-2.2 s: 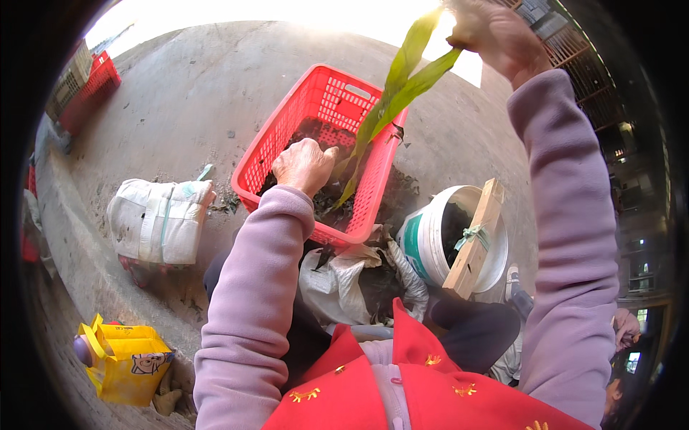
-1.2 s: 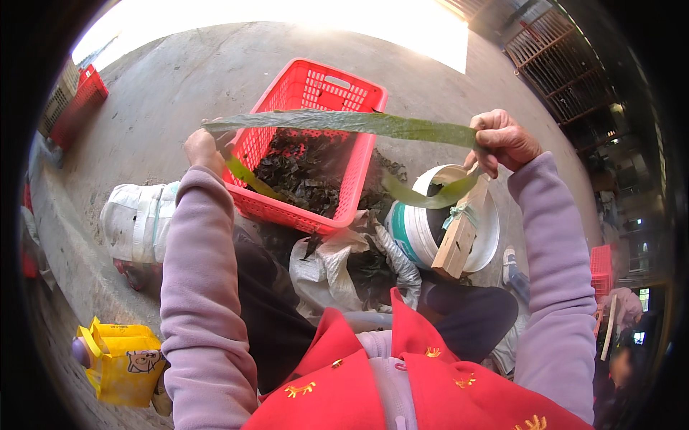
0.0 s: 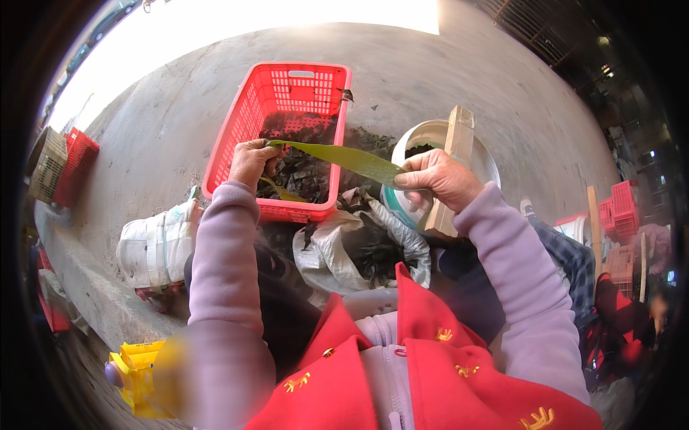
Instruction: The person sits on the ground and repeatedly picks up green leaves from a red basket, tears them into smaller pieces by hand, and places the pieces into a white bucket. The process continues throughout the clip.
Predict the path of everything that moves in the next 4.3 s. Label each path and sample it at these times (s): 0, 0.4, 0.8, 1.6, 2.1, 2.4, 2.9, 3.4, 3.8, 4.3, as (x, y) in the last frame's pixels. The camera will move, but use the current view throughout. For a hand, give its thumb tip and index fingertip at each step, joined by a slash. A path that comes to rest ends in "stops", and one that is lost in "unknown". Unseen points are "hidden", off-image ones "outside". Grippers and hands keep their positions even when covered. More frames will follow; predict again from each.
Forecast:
long green kelp strip: (344, 158) (386, 196) (406, 199) (419, 201) (420, 200) (415, 198) (417, 197) (417, 214) (419, 225) (418, 203)
left hand: (279, 146)/(282, 150) (365, 184)/(400, 230) (364, 175)/(373, 175) (402, 189)/(406, 191) (390, 190)/(392, 192) (383, 190)/(386, 193) (402, 219)/(406, 212) (406, 219)/(413, 210) (418, 221)/(416, 203) (403, 196)/(402, 194)
right hand: (398, 179)/(401, 185) (404, 193)/(404, 205) (435, 207)/(432, 208) (429, 196)/(422, 199) (429, 205)/(421, 194) (428, 195)/(415, 195) (419, 199)/(410, 194) (422, 209)/(420, 217) (437, 224)/(427, 229) (441, 210)/(434, 207)

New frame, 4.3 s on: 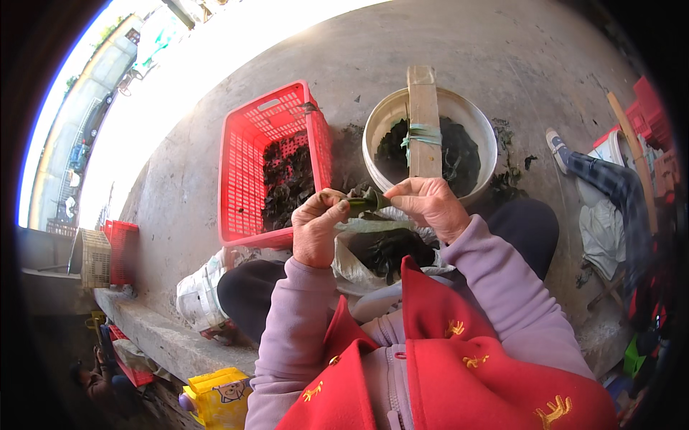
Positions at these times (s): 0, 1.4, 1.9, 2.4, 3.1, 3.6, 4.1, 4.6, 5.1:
long green kelp strip: (366, 202) (419, 175) (407, 175) (421, 174) (392, 199) (388, 213) (387, 189) (418, 181) (414, 166)
left hand: (345, 201)/(345, 199) (386, 137)/(378, 138) (428, 164)/(461, 190) (379, 171)/(386, 173) (399, 209)/(394, 193) (383, 188)/(381, 179) (363, 180)/(362, 189) (409, 159)/(417, 167) (381, 121)/(380, 123)
right hand: (395, 199)/(389, 197) (426, 125)/(431, 133) (457, 113)/(449, 119) (434, 162)/(423, 158) (399, 191)/(390, 198) (401, 202)/(407, 212) (406, 186)/(404, 190) (418, 166)/(413, 165) (425, 124)/(430, 130)

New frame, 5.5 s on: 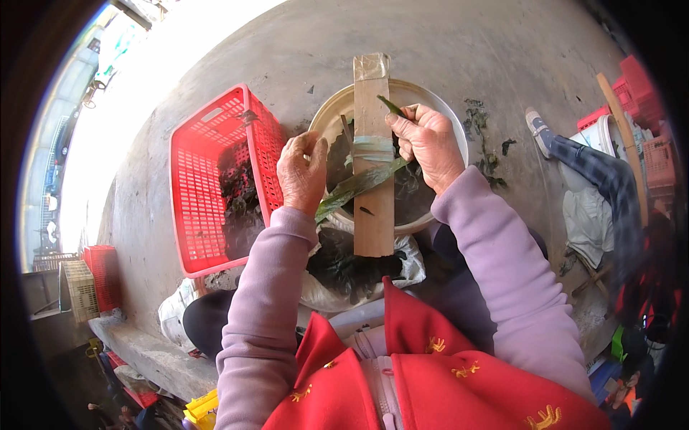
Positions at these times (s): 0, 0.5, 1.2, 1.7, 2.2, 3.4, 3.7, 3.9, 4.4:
long green kelp strip: (366, 181) (350, 176) (332, 248) (326, 250) (330, 250) (355, 248) (358, 222) (364, 204) (374, 181)
left hand: (323, 140)/(316, 136) (300, 178)/(319, 168) (325, 257)/(320, 245) (324, 249)/(317, 236) (320, 249)/(305, 242) (342, 212)/(356, 213) (326, 199)/(325, 197) (319, 159)/(318, 157) (326, 136)/(318, 130)
right hand: (389, 115)/(392, 121) (434, 170)/(407, 163) (338, 225)/(330, 232) (337, 256)/(340, 254) (344, 239)/(341, 246) (353, 217)/(353, 222) (374, 186)/(378, 187) (375, 148)/(379, 154) (396, 113)/(396, 120)

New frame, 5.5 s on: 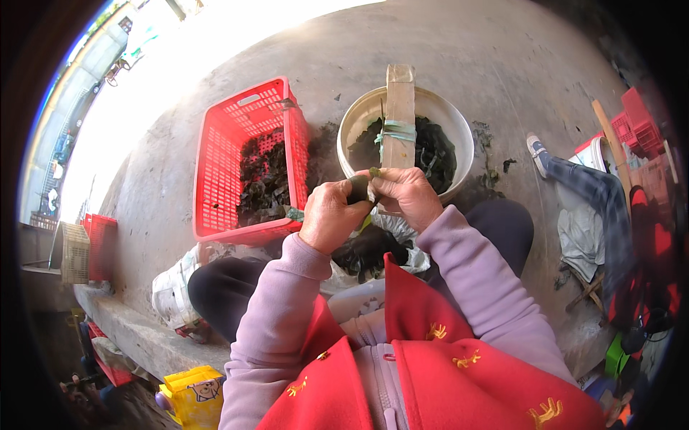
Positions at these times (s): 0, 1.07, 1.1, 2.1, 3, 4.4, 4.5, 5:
long green kelp strip: (361, 189) (355, 210) (356, 212) (374, 198) (394, 163) hidden hidden hidden
long green kelp strip: hidden hidden hidden hidden hidden (259, 156) (234, 160) (217, 123)
left hand: (370, 205)/(366, 204) (349, 208)/(345, 196) (349, 208)/(345, 196) (327, 165)/(330, 148) (361, 130)/(354, 130) (208, 138)/(224, 149) (176, 156)/(187, 165) (212, 183)/(220, 187)
right hand: (374, 177)/(359, 177) (354, 196)/(359, 206) (354, 199)/(359, 208) (388, 177)/(380, 177) (408, 124)/(412, 131) (282, 192)/(283, 196) (276, 190)/(280, 195) (166, 123)/(188, 127)

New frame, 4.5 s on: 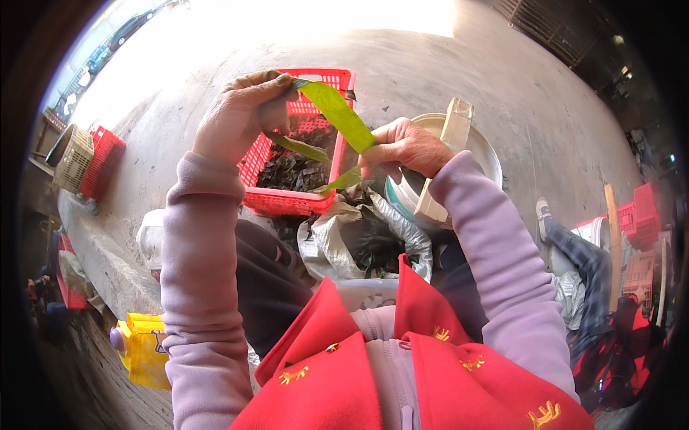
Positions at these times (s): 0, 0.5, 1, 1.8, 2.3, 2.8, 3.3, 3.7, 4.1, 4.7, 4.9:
long green kelp strip: (339, 113) (330, 76) (372, 81) (341, 95) (312, 144) (321, 85) (342, 79) (331, 97) (324, 96) (413, 194) (403, 194)
left hand: (286, 82)/(291, 95) (272, 132)/(277, 138) (280, 141)/(283, 143) (330, 107)/(345, 96) (347, 82)/(354, 90) (301, 68)/(350, 77) (330, 135)/(339, 139) (313, 135)/(310, 136) (297, 108)/(352, 103) (414, 212)/(410, 210) (401, 204)/(399, 201)
right hand: (361, 155)/(359, 162) (329, 43)/(339, 60) (395, 58)/(419, 61) (346, 49)/(358, 60) (336, 91)/(331, 89) (298, 56)/(317, 73) (353, 19)/(356, 19) (340, 33)/(329, 43) (334, 59)/(327, 64) (424, 174)/(421, 177) (415, 174)/(412, 180)

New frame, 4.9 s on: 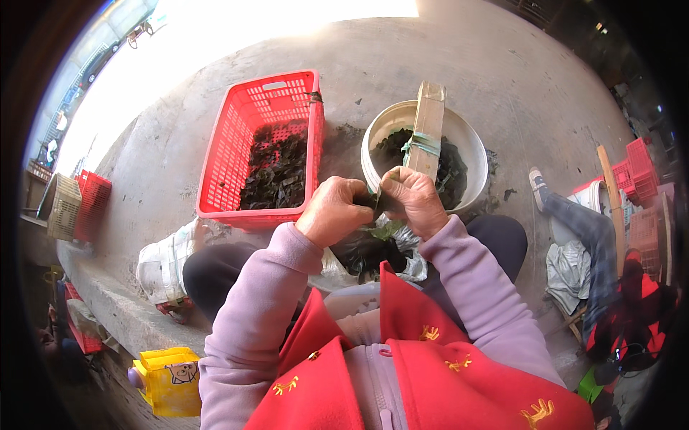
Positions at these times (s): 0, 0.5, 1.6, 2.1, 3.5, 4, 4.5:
long green kelp strip: (375, 202) (381, 208) (383, 200) (398, 194) (470, 153) (415, 142) (376, 151)
left hand: (374, 214)/(372, 210) (370, 209)/(372, 201) (376, 203)/(370, 205) (385, 183)/(380, 154) (454, 202)/(450, 178) (357, 178)/(355, 186) (329, 145)/(368, 146)
right hand: (384, 179)/(383, 185) (384, 196)/(384, 206) (397, 201)/(392, 207) (419, 191)/(415, 198) (473, 115)/(464, 132) (441, 84)/(429, 95) (418, 115)/(389, 122)

